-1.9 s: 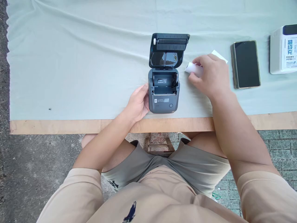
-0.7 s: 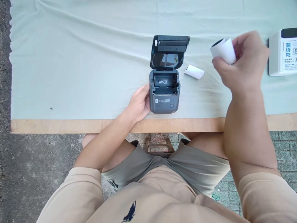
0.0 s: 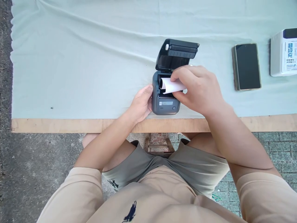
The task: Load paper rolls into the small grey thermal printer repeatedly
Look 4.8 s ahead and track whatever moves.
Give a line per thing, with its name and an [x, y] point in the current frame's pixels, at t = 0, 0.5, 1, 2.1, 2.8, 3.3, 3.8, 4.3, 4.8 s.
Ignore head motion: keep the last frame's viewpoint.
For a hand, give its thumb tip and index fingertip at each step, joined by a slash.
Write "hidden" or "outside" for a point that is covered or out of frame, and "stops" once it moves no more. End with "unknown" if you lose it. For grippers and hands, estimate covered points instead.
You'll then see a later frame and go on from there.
white paper roll with wide black core: [172, 85] [169, 87] [166, 89] [165, 89] [170, 94] [169, 101] stops
left hand: [154, 80]/[160, 87] [153, 81]/[158, 87] [150, 80]/[156, 85] [151, 79]/[158, 84] [166, 104]/[163, 89] [163, 96]/[161, 87] [162, 89]/[162, 85] [156, 80]/[160, 88] [155, 80]/[160, 86]
right hand: [179, 86]/[171, 84] [171, 88]/[168, 91] [165, 97]/[161, 97] [167, 97]/[162, 98] [195, 62]/[186, 51] [170, 93]/[170, 68] [170, 95]/[167, 70] [171, 94]/[169, 67] [170, 96]/[166, 66]

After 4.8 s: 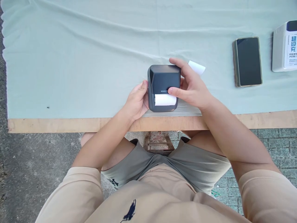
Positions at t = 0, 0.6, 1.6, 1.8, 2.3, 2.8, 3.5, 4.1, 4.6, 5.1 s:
small grey thermal printer: [164, 88] [164, 89] [168, 90] [169, 91] [169, 91] [167, 89] [167, 90] [160, 82] [157, 80] [155, 80]
white paper roll with wide black core: [165, 100] [163, 101] [170, 91] [170, 93] [169, 92] [168, 91] [170, 93] [232, 46] [241, 46] [234, 52]
left hand: [151, 77]/[158, 84] [153, 77]/[157, 85] [154, 79]/[159, 87] [154, 82]/[161, 87] [153, 81]/[159, 86] [152, 80]/[158, 87] [155, 80]/[160, 88] [142, 73]/[150, 79] [139, 73]/[146, 77] [136, 74]/[146, 76]
right hand: [168, 93]/[164, 62] [168, 100]/[165, 61] [201, 57]/[179, 65] [200, 53]/[187, 58] [210, 30]/[191, 55] [173, 84]/[167, 85] [176, 91]/[174, 90] [229, 43]/[217, 44] [227, 57]/[233, 46] [218, 64]/[227, 48]

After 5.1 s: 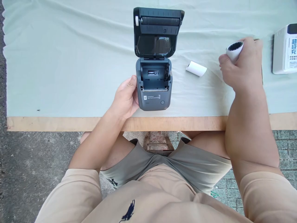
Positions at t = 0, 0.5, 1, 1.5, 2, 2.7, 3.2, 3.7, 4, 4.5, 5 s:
small grey thermal printer: [154, 79] [154, 80] [155, 81] [156, 81] [156, 81] [156, 81] [156, 83] [161, 87] [162, 88] stops
white paper roll with wide black core: [234, 52] [231, 55] [217, 60] [210, 66] stops
white paper roll with narrow core: [196, 69] [196, 69] [196, 69] [196, 69] [205, 56] [219, 50] [215, 55] [177, 74] [166, 85] [165, 85] [163, 86]
left hand: [135, 73]/[145, 76] [134, 73]/[146, 75] [135, 74]/[145, 76] [136, 75]/[147, 77] [136, 75]/[146, 78] [136, 74]/[147, 77] [137, 74]/[147, 80] [144, 76]/[151, 84] [146, 78]/[152, 85] [148, 78]/[154, 86] [150, 79]/[156, 87]
right hand: [218, 64]/[227, 49] [221, 67]/[225, 51] [209, 70]/[219, 56] [208, 62]/[214, 47] [191, 67]/[201, 53] [215, 45]/[215, 37] [210, 64]/[213, 44] [171, 84]/[175, 72] [165, 88]/[161, 86] [163, 86]/[164, 87] [169, 79]/[168, 88]

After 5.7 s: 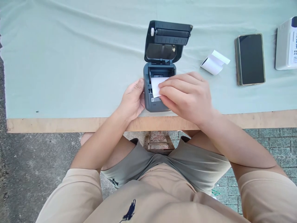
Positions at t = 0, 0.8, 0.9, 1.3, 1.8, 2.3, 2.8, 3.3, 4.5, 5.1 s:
small grey thermal printer: [160, 84] [162, 87] [162, 87] [161, 84] [160, 83] [161, 84] [158, 82] [166, 89] [160, 87] [161, 88]
white paper roll with narrow core: [160, 87] [162, 87] [162, 88] [161, 88] [160, 86] [161, 87] [159, 84] [166, 93] [162, 98] [162, 99]
left hand: [143, 76]/[151, 82] [148, 78]/[152, 86] [148, 77]/[151, 86] [145, 76]/[149, 84] [143, 72]/[149, 81] [143, 74]/[150, 83] [155, 84]/[153, 80] [164, 101]/[160, 85] [154, 83]/[157, 83] [149, 76]/[154, 81]
right hand: [163, 91]/[163, 97] [170, 80]/[167, 88] [170, 82]/[167, 90] [165, 94]/[164, 100] [161, 96]/[159, 98] [156, 99]/[160, 97] [157, 98]/[158, 96] unknown

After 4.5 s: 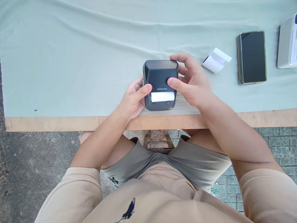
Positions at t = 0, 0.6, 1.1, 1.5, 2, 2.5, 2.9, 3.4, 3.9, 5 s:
small grey thermal printer: [160, 85] [161, 87] [160, 86] [160, 85] [159, 85] [163, 84] [167, 89] [165, 87] [165, 87] [161, 83]
white paper roll with narrow core: [162, 97] [162, 98] [161, 97] [161, 96] [160, 96] [163, 89] [167, 92] [166, 87] [166, 91] [223, 43]
left hand: [154, 81]/[157, 81] [149, 74]/[154, 80] [147, 73]/[154, 79] [145, 70]/[154, 77] [145, 70]/[154, 76] [145, 71]/[154, 80] [152, 78]/[158, 85] [148, 77]/[155, 84] [150, 77]/[155, 84] [144, 73]/[152, 80]
right hand: [166, 82]/[167, 62] [167, 79]/[162, 64] [164, 80]/[163, 59] [164, 83]/[163, 59] [162, 88]/[162, 57] [173, 76]/[172, 55] [224, 21]/[197, 55] [254, 2]/[214, 42] [172, 83]/[170, 87] [216, 43]/[206, 47]

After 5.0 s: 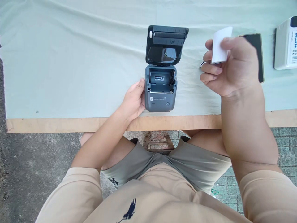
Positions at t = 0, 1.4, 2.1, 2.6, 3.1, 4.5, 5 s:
white paper roll with wide black core: [212, 63] [212, 63] [212, 63] [212, 63] [212, 64] [163, 81] [158, 83]
white paper roll with narrow core: [221, 46] [189, 68] stops
right hand: [214, 46]/[205, 50] [185, 76]/[186, 65] [224, 56]/[223, 42] [214, 63]/[215, 49] [208, 72]/[212, 61] [161, 79]/[160, 84] [154, 84]/[162, 90]

